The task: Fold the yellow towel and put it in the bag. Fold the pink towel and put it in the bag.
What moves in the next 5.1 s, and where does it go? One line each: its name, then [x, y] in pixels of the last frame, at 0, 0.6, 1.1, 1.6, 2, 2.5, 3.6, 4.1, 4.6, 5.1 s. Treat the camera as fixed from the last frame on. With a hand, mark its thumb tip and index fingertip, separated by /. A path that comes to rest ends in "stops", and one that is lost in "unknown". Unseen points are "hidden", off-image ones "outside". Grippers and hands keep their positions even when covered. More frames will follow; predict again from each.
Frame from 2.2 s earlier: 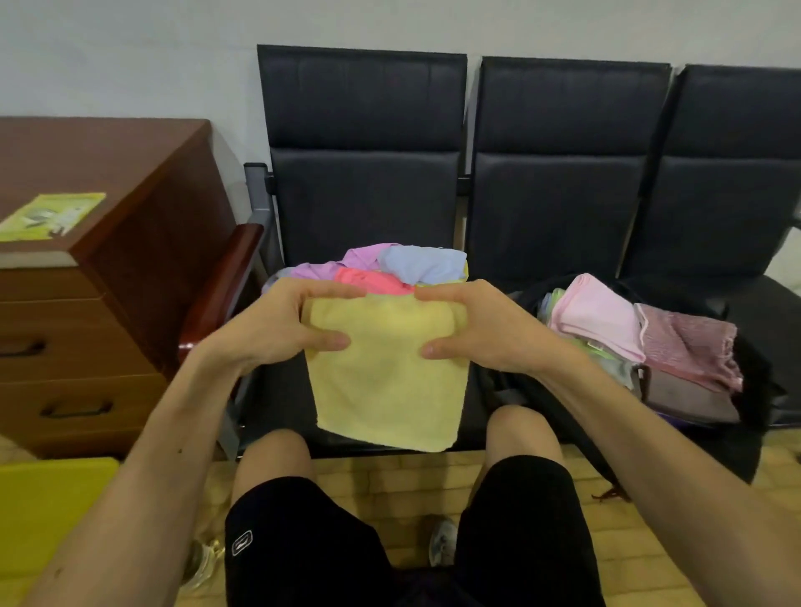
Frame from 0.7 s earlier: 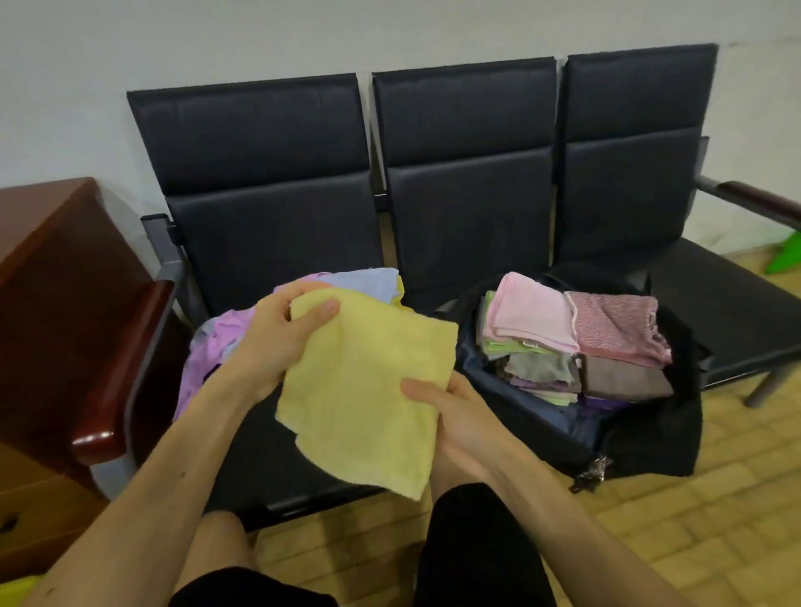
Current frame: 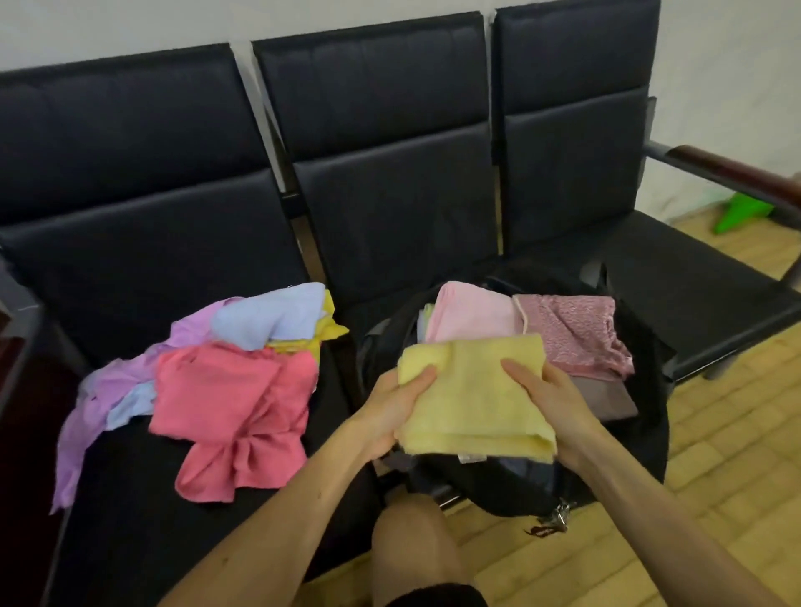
pale yellow towel: [476, 398] [479, 325] stops
pink towel: [248, 451] [248, 451] [248, 451] [253, 441] [237, 447] [204, 483] outside hidden hidden hidden
left hand: [433, 368]/[437, 370] [453, 319]/[442, 304] [330, 352]/[331, 347] [247, 493]/[250, 467] [250, 456]/[256, 431] [224, 462]/[221, 460] unknown
right hand: [504, 357]/[500, 353] [501, 314]/[509, 305] [382, 359]/[382, 344] [279, 472]/[278, 458] [263, 448]/[256, 459] [220, 477]/[233, 469] unknown

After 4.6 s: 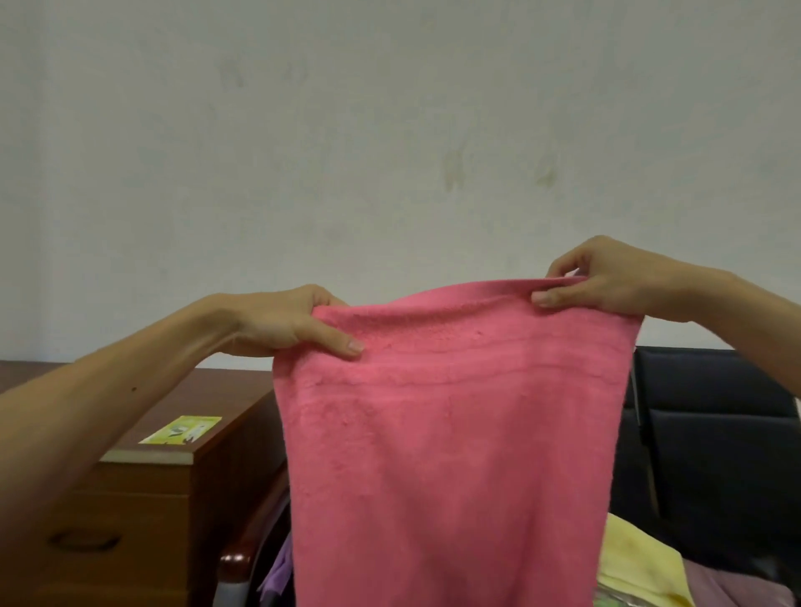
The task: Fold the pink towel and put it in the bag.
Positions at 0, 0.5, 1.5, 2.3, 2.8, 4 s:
pink towel: [453, 451] [465, 462] [438, 458] [447, 491] [427, 593] [400, 606]
left hand: [361, 358]/[359, 359] [359, 334]/[341, 359] [450, 305]/[449, 328] [445, 370]/[453, 369] [425, 426]/[445, 439] [393, 515]/[394, 539]
right hand: [525, 299]/[539, 309] [541, 314]/[557, 343] [449, 318]/[439, 330] [471, 354]/[453, 359] [451, 445]/[447, 462] [458, 564]/[454, 563]

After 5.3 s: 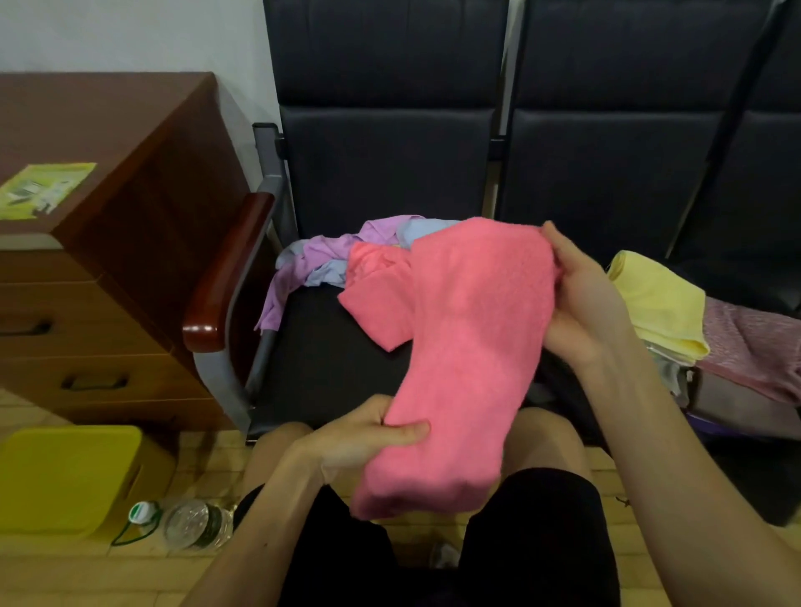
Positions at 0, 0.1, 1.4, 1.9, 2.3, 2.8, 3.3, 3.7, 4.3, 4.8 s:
pink towel: [466, 363] [449, 362] [425, 394] [426, 410] [436, 427] [437, 423] [409, 440] [434, 444] [431, 411] [440, 390]
left hand: [438, 427]/[437, 428] [422, 375]/[424, 381] [364, 245]/[350, 222] [377, 321]/[377, 290] [382, 327]/[370, 327] [393, 331]/[388, 329] [360, 326]/[386, 348] [418, 433]/[419, 416] [393, 343]/[401, 359] [398, 291]/[394, 262]
right hand: [543, 220]/[497, 222] [551, 241]/[482, 253] [489, 267]/[481, 262] [478, 319]/[472, 294] [490, 308]/[532, 334] [500, 328]/[482, 354] [430, 434]/[427, 420] [465, 407]/[444, 399] [463, 362]/[481, 358] [476, 320]/[489, 259]

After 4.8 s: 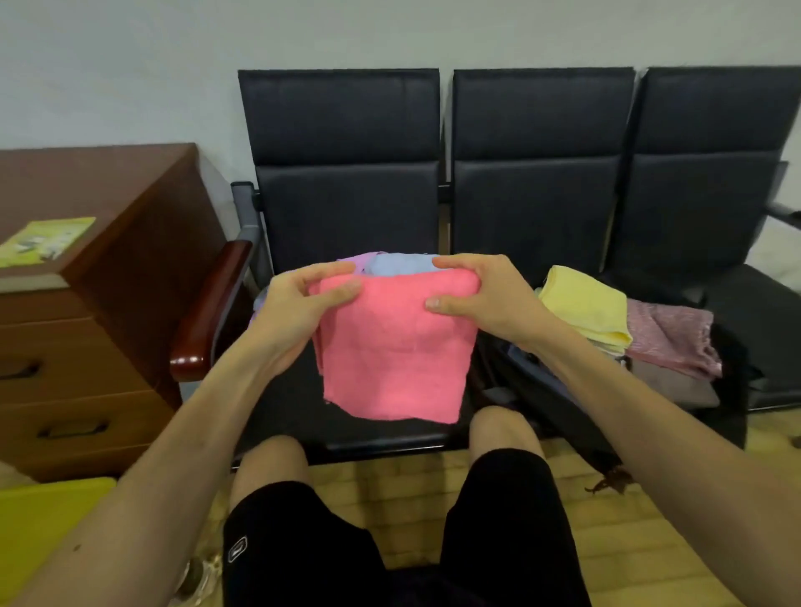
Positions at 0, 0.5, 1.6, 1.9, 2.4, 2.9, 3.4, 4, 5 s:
pink towel: [396, 347] [417, 338] [459, 313] [516, 325] [586, 332] [585, 305] stops
pink towel: [363, 298] [363, 298] [363, 298] [363, 298] [363, 298] [363, 298] [363, 298] [361, 282] [382, 326]
left hand: [361, 286]/[357, 267] [376, 299]/[372, 248] [447, 215]/[454, 221] [469, 248]/[486, 275] [564, 301]/[561, 301] [562, 287]/[556, 283] [485, 281]/[484, 279] [380, 356]/[374, 349] [362, 338]/[371, 344]
right hand: [423, 304]/[431, 261] [451, 283]/[462, 269] [494, 298]/[489, 294] [544, 309]/[536, 298] [613, 312]/[614, 312] [611, 298]/[617, 294] [562, 283]/[576, 269] [384, 353]/[376, 346] [413, 360]/[414, 367]

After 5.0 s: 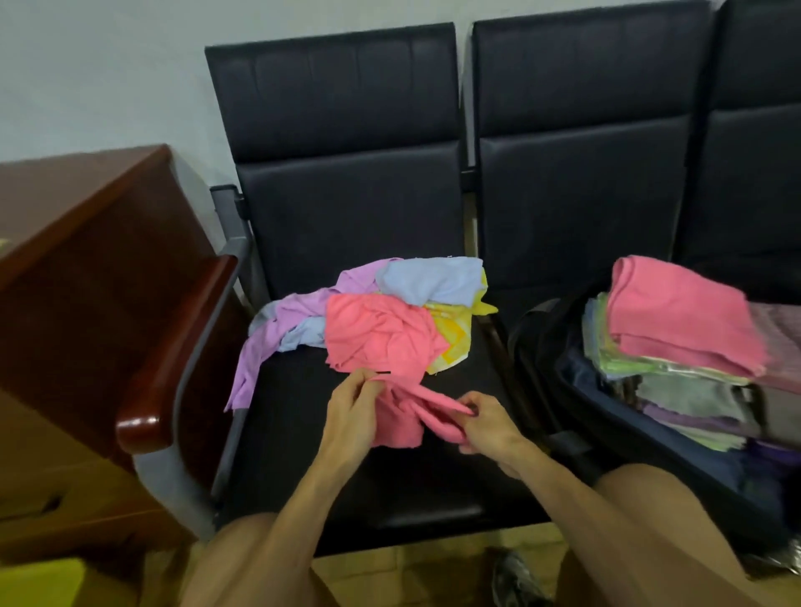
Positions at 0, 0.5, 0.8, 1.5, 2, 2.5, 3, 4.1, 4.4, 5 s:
pink towel: [403, 403] [445, 435] [506, 408] [558, 405] [550, 557] [438, 483] [591, 453] [478, 512] [463, 564] outside
left hand: [374, 384]/[387, 396] [371, 321]/[385, 336] [380, 339]/[382, 328] [530, 498]/[503, 343] [492, 245]/[483, 292] [508, 196]/[496, 228] [666, 424]/[504, 311] unknown
right hand: [447, 406]/[449, 417] [529, 391]/[517, 402] [560, 290]/[553, 321] [641, 154]/[609, 165] unknown

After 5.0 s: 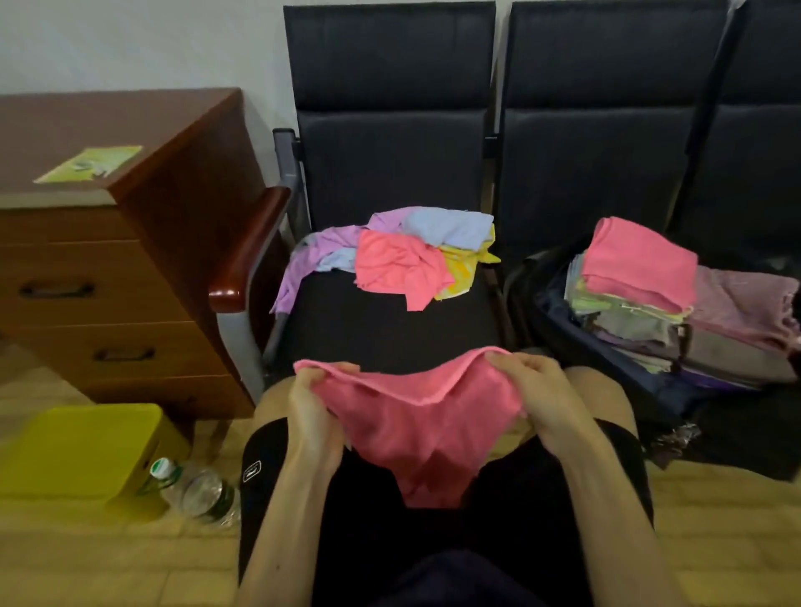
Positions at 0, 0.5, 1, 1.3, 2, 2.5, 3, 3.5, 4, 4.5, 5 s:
pink towel: [419, 419] [414, 440] [420, 442] [437, 438] [446, 387] [452, 174] [486, 75] [417, 161] [439, 256] [482, 255] [433, 295]
left hand: [322, 364]/[333, 366] [314, 374]/[328, 391] [411, 380]/[446, 414] [438, 386]/[455, 404] [426, 281]/[456, 290] outside outside outside outside/[283, 16] [428, 81]/[495, 183] [453, 90]/[463, 103]
right hand: [483, 355]/[483, 375] [480, 376]/[486, 403] [434, 388]/[411, 429] [448, 383]/[425, 400] [472, 317]/[452, 329] outside/[522, 31] outside [421, 166]/[392, 159] [498, 39]/[433, 62] outside [576, 102]/[463, 143]

